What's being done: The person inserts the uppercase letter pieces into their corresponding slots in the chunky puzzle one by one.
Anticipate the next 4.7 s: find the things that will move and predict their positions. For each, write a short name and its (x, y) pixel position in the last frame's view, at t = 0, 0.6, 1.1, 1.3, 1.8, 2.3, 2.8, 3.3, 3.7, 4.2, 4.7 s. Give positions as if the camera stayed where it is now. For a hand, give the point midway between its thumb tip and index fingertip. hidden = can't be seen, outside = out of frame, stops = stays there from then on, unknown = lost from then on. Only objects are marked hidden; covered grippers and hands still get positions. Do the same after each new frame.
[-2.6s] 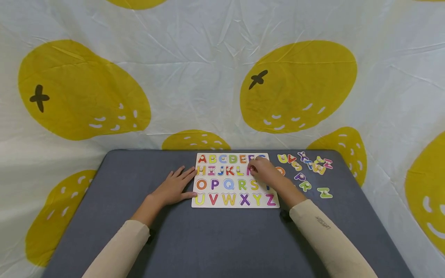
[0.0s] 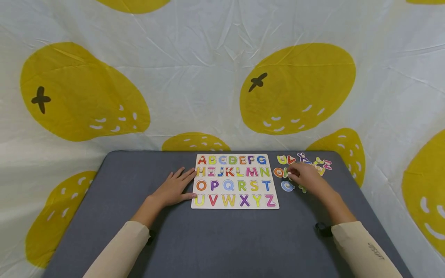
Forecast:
green letter N piece: (286, 173) (264, 171) stops
orange letter O piece: (278, 172) (278, 172) (278, 172) (278, 172) (278, 172) (278, 172) (278, 171) (265, 174) (240, 178) (211, 183) (200, 185)
right hand: (293, 175) (271, 172) (268, 172) (270, 171) (290, 170) (284, 172) (284, 172) (268, 176) (243, 179) (214, 183) (203, 186)

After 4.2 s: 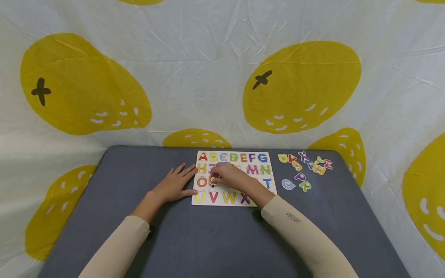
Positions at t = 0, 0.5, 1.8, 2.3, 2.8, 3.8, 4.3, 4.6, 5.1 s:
orange letter O piece: (212, 180) (201, 182) stops
purple letter P piece: (300, 177) (300, 177) (300, 177) (300, 177) (300, 177) (297, 174) (273, 175) (251, 175) (220, 180)
right hand: (215, 181) (204, 183) (229, 178) (266, 176) (299, 177) (303, 176) (277, 176) (255, 177) (223, 180)

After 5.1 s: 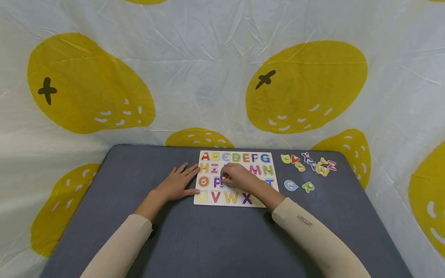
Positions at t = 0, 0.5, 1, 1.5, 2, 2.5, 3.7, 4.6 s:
light blue letter Q piece: (291, 185) (291, 185) (291, 185) (291, 185) (291, 185) (291, 185) (268, 179) (232, 182)
right hand: (226, 180) (219, 181) (220, 181) (221, 179) (260, 172) (294, 180) (272, 180) (236, 183)

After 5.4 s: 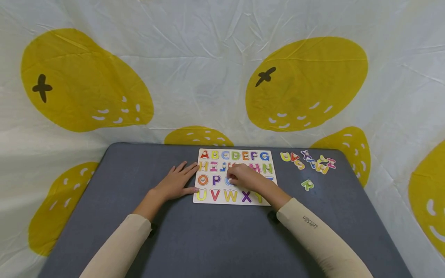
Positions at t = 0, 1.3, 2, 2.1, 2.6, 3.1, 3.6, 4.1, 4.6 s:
green letter R piece: (307, 185) hidden (307, 185) (307, 185) (305, 183) (283, 179) (261, 178) (245, 180) (244, 181)
right hand: (233, 181) (292, 176) (313, 185) (313, 185) (310, 183) (289, 180) (265, 177) (249, 180) (246, 181)

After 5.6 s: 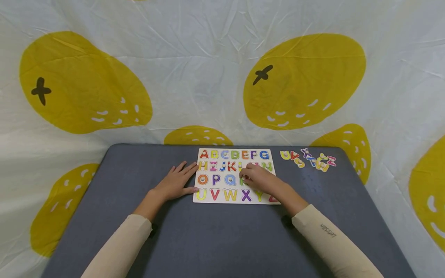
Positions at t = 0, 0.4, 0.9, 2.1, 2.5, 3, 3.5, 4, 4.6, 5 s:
yellow letter S piece: (299, 162) (299, 162) (299, 162) (298, 163) (294, 166) (273, 176) (256, 181) stops
right hand: (246, 180) (263, 177) (292, 176) (305, 163) (301, 166) (278, 176) (260, 181) (259, 182) (274, 172) (305, 162)

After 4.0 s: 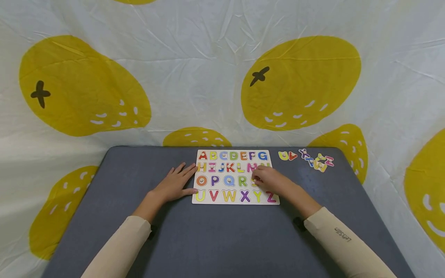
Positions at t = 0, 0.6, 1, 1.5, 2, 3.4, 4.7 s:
blue letter T piece: (310, 161) (310, 161) (310, 161) (310, 161) (311, 161) (268, 179) (268, 181)
right hand: (258, 183) (272, 172) (302, 162) (315, 161) (317, 161) (274, 180) (300, 180)

